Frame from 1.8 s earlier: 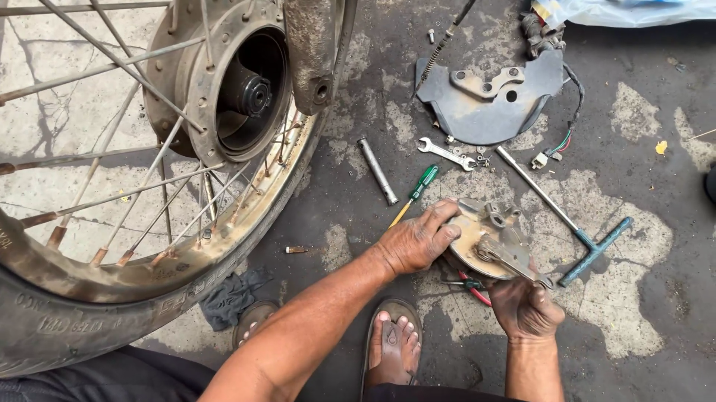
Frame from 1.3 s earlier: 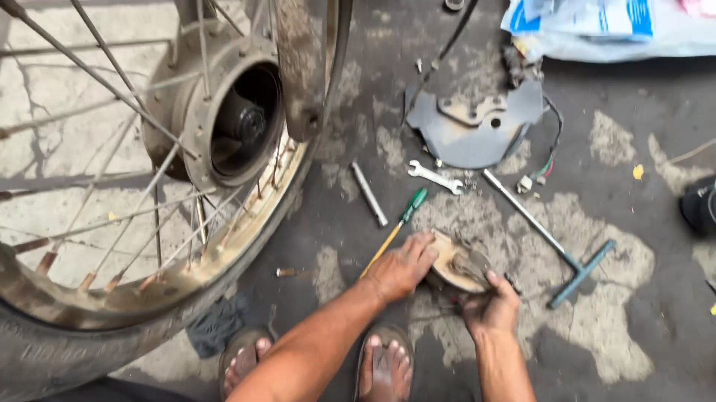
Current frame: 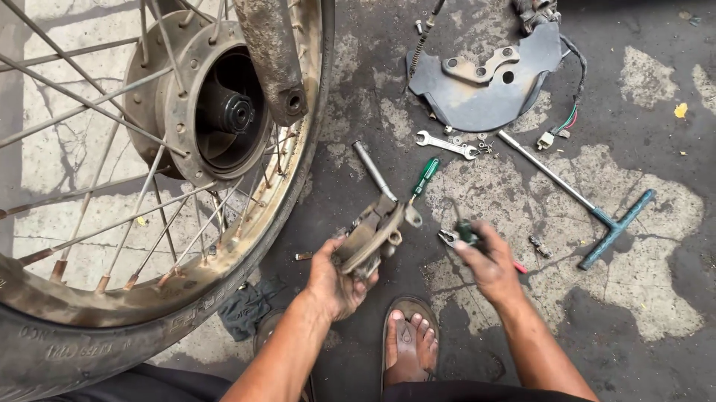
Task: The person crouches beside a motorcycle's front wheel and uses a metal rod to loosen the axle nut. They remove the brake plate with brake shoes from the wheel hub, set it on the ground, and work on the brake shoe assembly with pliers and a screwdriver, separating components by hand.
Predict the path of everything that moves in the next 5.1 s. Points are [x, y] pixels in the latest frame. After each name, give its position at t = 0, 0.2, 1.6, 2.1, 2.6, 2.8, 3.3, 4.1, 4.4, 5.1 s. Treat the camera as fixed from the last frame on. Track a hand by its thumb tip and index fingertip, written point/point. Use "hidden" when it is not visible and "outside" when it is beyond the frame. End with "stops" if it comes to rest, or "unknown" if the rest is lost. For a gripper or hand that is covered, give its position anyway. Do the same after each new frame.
round metal brake plate with brake shoes: [370, 238] [371, 265] [371, 234] [369, 228] [373, 235] [374, 231] [373, 246] [374, 238] stops
short dark green screwdriver: [465, 231] [424, 238] [437, 245] [380, 247] [396, 254] [394, 251] [393, 265] [416, 239] [406, 234] [402, 234]
left hand: [338, 237]/[372, 255] [338, 255]/[370, 280] [375, 256]/[349, 226] [376, 255]/[352, 226] [375, 257]/[353, 227] [376, 258]/[354, 226] [378, 262]/[355, 231] [375, 258]/[354, 230] [375, 263]/[354, 227] [368, 263]/[354, 231]
right hand: [460, 244]/[461, 234] [417, 255]/[415, 230] [450, 251]/[471, 221] [390, 261]/[398, 250] [395, 255]/[407, 244] [392, 256]/[404, 244] [392, 254]/[403, 241] [420, 244]/[437, 232] [415, 238]/[422, 221] [401, 239]/[412, 220]

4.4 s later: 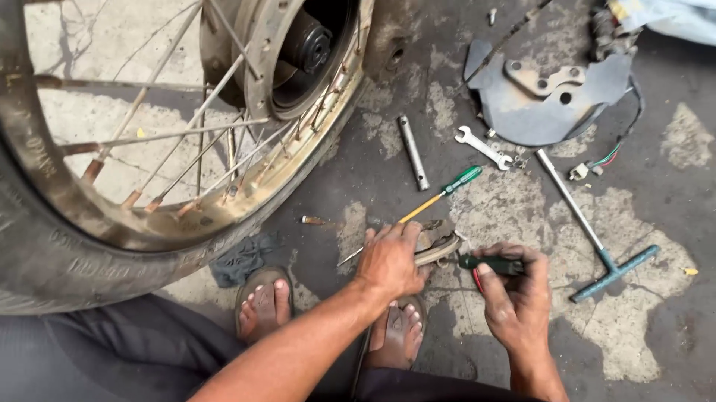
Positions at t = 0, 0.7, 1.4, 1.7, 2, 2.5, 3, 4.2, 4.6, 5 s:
round metal brake plate with brake shoes: [432, 243] [435, 242] [432, 264] [435, 239] [431, 247] [448, 286] [466, 273] [448, 198] [463, 205] [465, 215]
short dark green screwdriver: [490, 264] [486, 263] [469, 298] [473, 271] [560, 283] [578, 251] stops
red-handled pliers: [477, 276] [477, 276] [477, 276] [477, 276] [477, 276] [477, 276] [477, 276] [469, 327] [526, 323] outside
left hand: [427, 273]/[416, 229] [421, 271]/[416, 233] [427, 274]/[416, 233] [423, 266]/[410, 226] [425, 272]/[414, 229] [419, 253]/[441, 275] [429, 230]/[430, 232] [422, 215]/[417, 160] [417, 223]/[430, 150] [410, 237]/[431, 154]
right hand: [495, 269]/[513, 256] [480, 266]/[501, 251] [460, 282]/[469, 281] [465, 293]/[476, 298] [540, 277]/[577, 273] [496, 314]/[488, 249] [526, 272]/[501, 258] [482, 320]/[466, 275] [498, 297]/[487, 266] [516, 280]/[517, 246]

